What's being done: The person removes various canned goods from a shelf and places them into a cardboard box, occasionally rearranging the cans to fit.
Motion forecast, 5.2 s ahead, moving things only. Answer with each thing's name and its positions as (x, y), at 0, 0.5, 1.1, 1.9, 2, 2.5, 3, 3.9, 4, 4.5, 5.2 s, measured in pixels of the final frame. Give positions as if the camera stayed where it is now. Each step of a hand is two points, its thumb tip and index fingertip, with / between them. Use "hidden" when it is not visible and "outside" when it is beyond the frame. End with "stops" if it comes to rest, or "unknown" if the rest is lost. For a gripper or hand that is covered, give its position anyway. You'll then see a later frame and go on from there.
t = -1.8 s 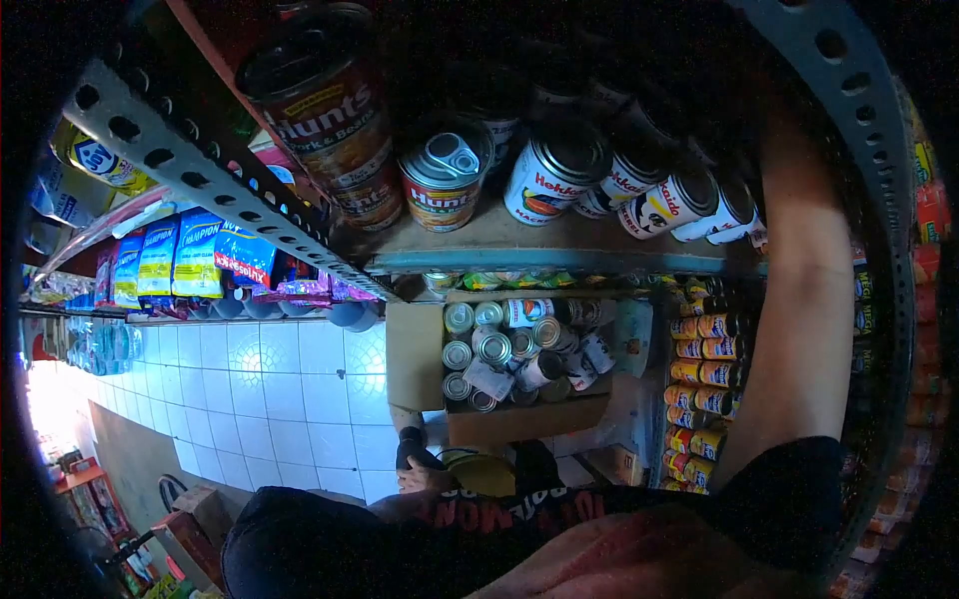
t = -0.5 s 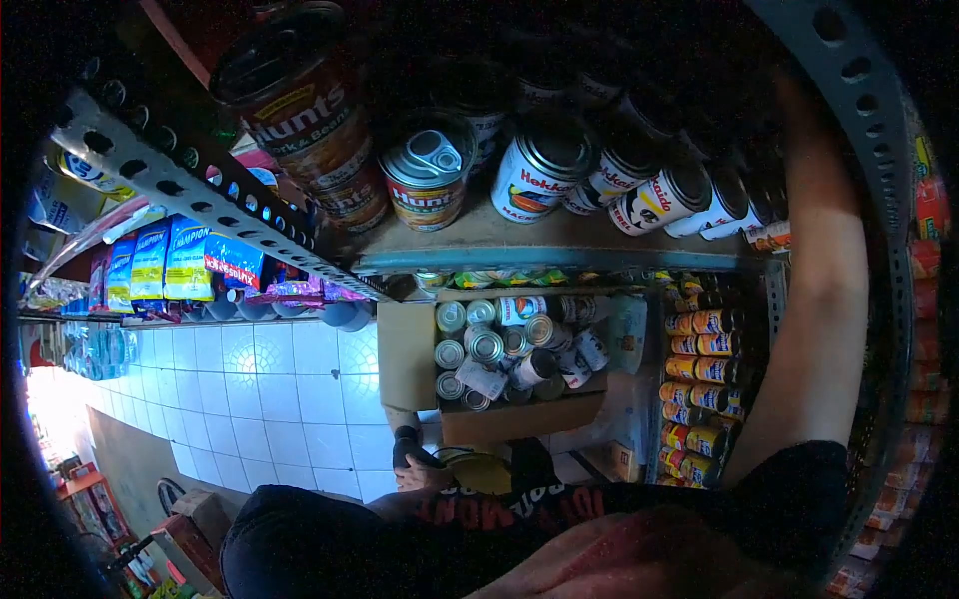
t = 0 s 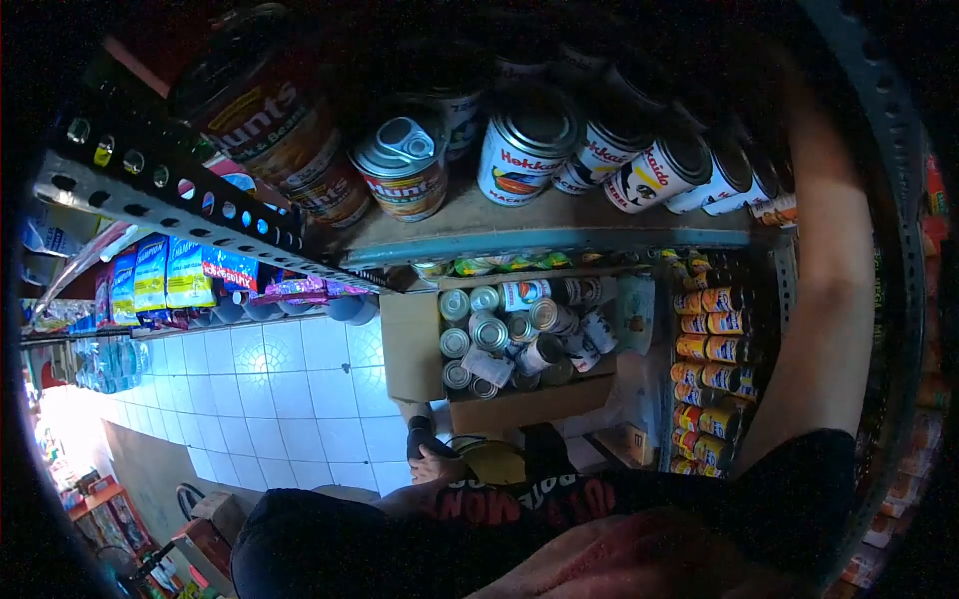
left hand: (413, 443)/(409, 460) (414, 443)/(413, 460) (417, 442)/(416, 460) (411, 449)/(411, 463) (418, 443)/(410, 457) (407, 444)/(409, 460) (407, 448)/(406, 466) (416, 436)/(404, 451) (417, 433)/(403, 448) (423, 430)/(404, 442) (444, 457)/(415, 437)

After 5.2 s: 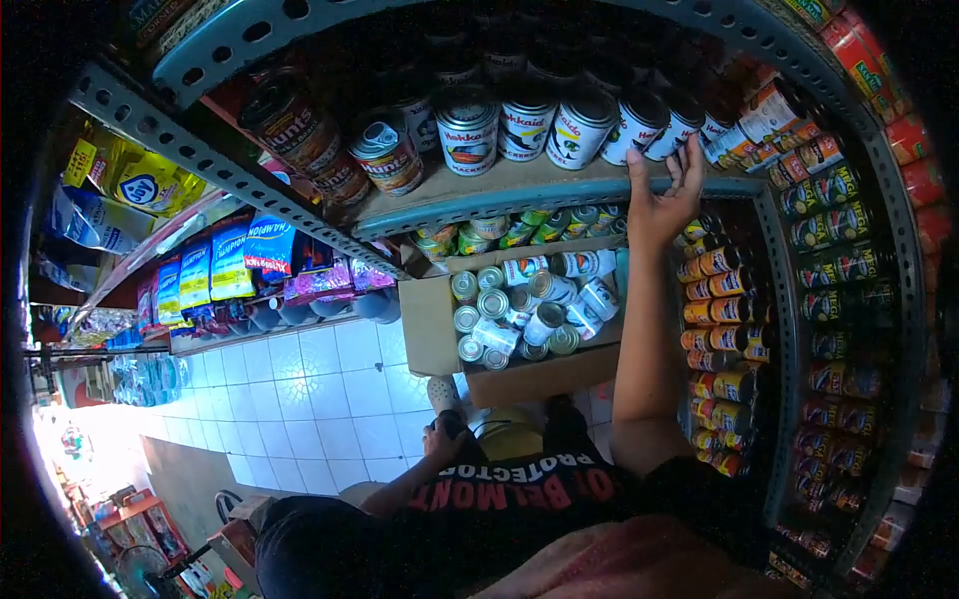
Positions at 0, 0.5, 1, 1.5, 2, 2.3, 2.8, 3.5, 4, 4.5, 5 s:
white Hokkaido can with orange fish: (468, 135) (468, 135) (468, 135) (469, 136) (462, 151) (486, 233) (508, 307) (488, 299) stops
left hand: (466, 435)/(439, 418) (466, 432)/(443, 421) (463, 415)/(457, 415) (485, 162)/(456, 109) (467, 149)/(447, 101) (498, 159)/(455, 111) (528, 341)/(533, 309) (516, 337)/(531, 308) (515, 335)/(532, 308) (518, 337)/(533, 309) (516, 393)/(528, 363)
right hand: (624, 153)/(690, 135) (620, 154)/(668, 115) (597, 167)/(651, 139) (560, 163)/(592, 136) (566, 180)/(574, 164) (563, 190)/(572, 170) (569, 221)/(596, 172) unknown

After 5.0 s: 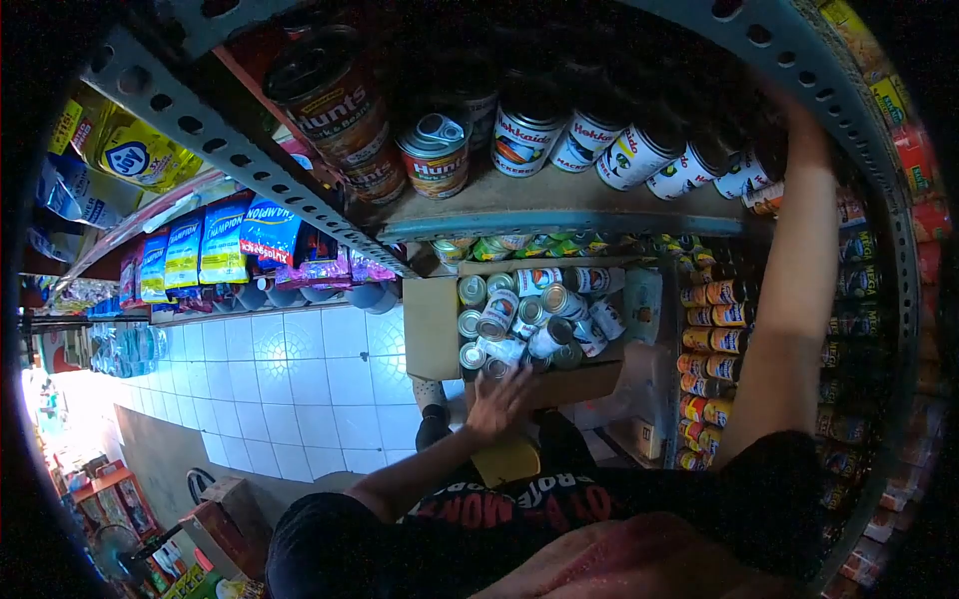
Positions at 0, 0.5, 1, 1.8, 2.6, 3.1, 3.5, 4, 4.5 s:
white Hokkaido can with red fish: (524, 138) (524, 138) (524, 138) hidden hidden hidden (542, 118) (534, 110) (539, 99)
left hand: (517, 405)/(534, 378) (479, 483)/(498, 464) (520, 440)/(527, 432) (643, 172)/(553, 47) (600, 144)/(588, 74) (603, 140)/(587, 64) (617, 169)/(500, 42) (606, 161)/(469, 29) (633, 161)/(528, 40)

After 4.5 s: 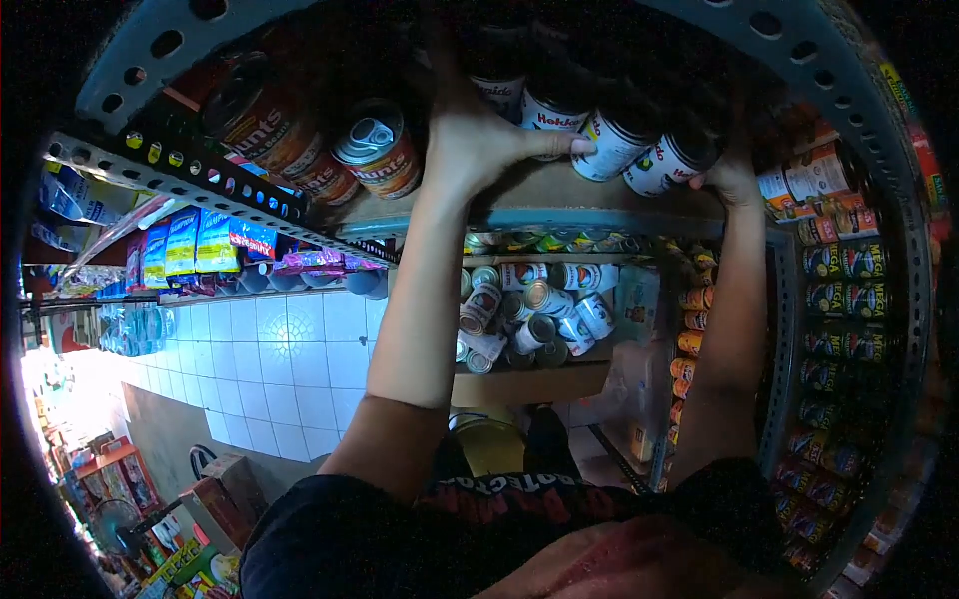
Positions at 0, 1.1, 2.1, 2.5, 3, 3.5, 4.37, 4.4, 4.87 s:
white Hokkaido can with black fish: (554, 111) (551, 93) (558, 98) (554, 108) (554, 90) (558, 95) (547, 104) stops
white and yellow Hokkaido can: (610, 145) (602, 128) (596, 125) (610, 125) (628, 111) (638, 102) (611, 109) stops
white Hokkaido mackerel can: (664, 163) (661, 149) (644, 143) hidden hidden hidden (663, 114) stops
left hand: (592, 155)/(482, 29) (579, 147)/(439, 20) (564, 121)/(546, 57) (552, 126)/(543, 76) (556, 126)/(553, 75) (551, 126)/(547, 77) (549, 279)/(539, 239) (540, 306)/(535, 272) (443, 447)/(445, 433)
right hand: (671, 179)/(721, 82) (660, 163)/(730, 94) (594, 150)/(626, 90) (603, 144)/(625, 107) (617, 131)/(633, 88) (629, 123)/(652, 88) (713, 40)/(725, 15) (717, 37)/(726, 12) (721, 38)/(734, 13)

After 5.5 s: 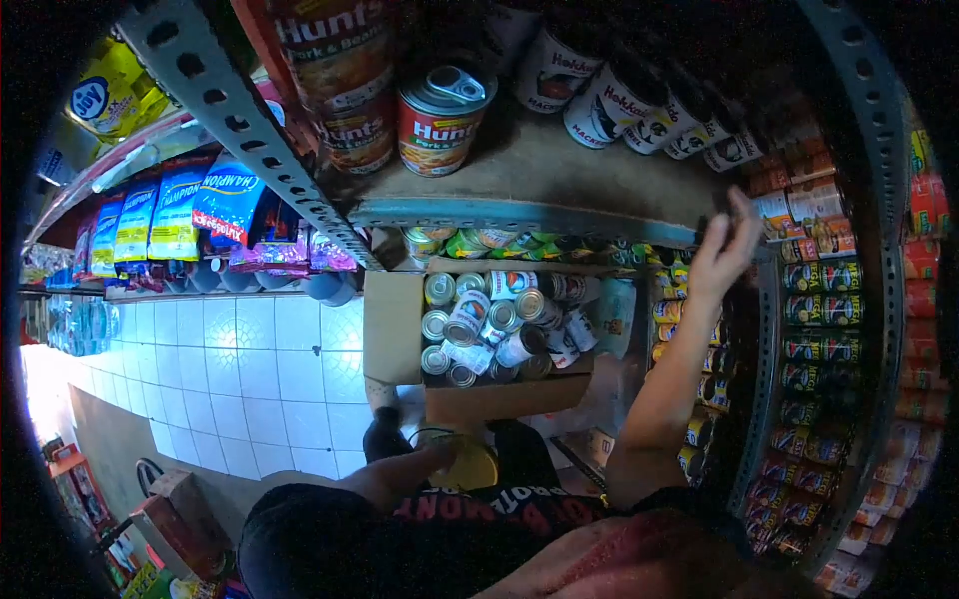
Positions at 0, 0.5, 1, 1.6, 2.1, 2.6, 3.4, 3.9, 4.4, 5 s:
white Hokkaido can with red fish: (554, 72) (554, 72) (554, 72) (554, 72) (554, 72) (554, 72) (569, 120) (564, 96) (560, 75) (560, 75)
white Hokkaido can with black fish: (610, 105) (610, 105) (610, 105) (610, 105) (610, 105) (610, 105) (625, 156) (609, 77) (614, 107) (614, 107)
white and yellow Hokkaido can: (661, 121) (661, 121) (661, 121) (661, 121) (661, 121) (661, 121) (661, 121) (653, 84) (660, 126) (660, 126)
white Hokkaido mackerel can: (734, 148) (734, 148) (734, 148) (734, 148) (734, 148) (734, 148) (735, 158) (724, 134) (768, 161) outside
right hand: (707, 213)/(726, 187) (669, 239)/(686, 191) (675, 235)/(687, 195) (678, 232)/(687, 205) (680, 234)/(692, 213) (671, 241)/(696, 203) (731, 147)/(765, 135) (717, 114)/(742, 103) (767, 114)/(811, 79) outside

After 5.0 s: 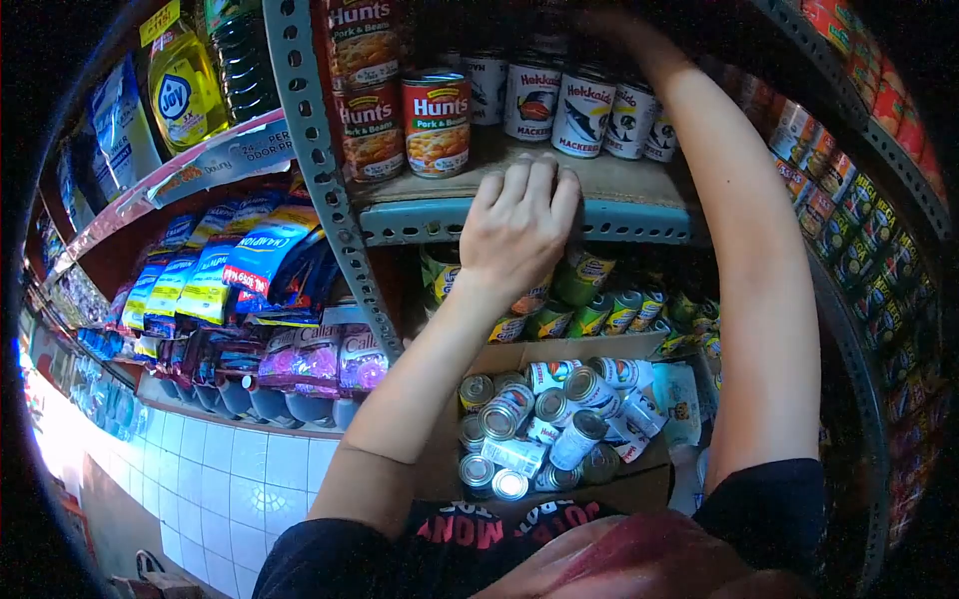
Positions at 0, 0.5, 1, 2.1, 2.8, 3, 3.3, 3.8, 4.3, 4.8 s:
white Hokkaido mackerel can: (548, 30) (512, 23) (512, 23) (512, 23) (512, 23) (512, 23) (512, 23) hidden hidden hidden
white Hokkaido mackerel can: hidden hidden hidden (583, 30) (558, 30) (558, 30) (558, 30) hidden hidden hidden
white Hokkaido can with green logo: (641, 413) (641, 413) (641, 413) (641, 413) (641, 413) (641, 413) (641, 413) (641, 413) (638, 410) (704, 363)
left hand: (557, 198)/(558, 175) (555, 196)/(551, 176) (559, 197)/(555, 177) (557, 198)/(554, 176) (560, 197)/(556, 175) (560, 197)/(557, 180) (557, 198)/(558, 183) (557, 207)/(557, 191) (563, 224)/(573, 202) (565, 218)/(580, 190)
right hand: (600, 17)/outside (620, 25)/outside (636, 54)/(624, 6) (591, 1)/outside (601, 6)/outside (641, 21)/(648, 7) (705, 77)/(705, 69) (661, 327)/(658, 302) (632, 417)/(639, 381) (735, 365)/(689, 332)

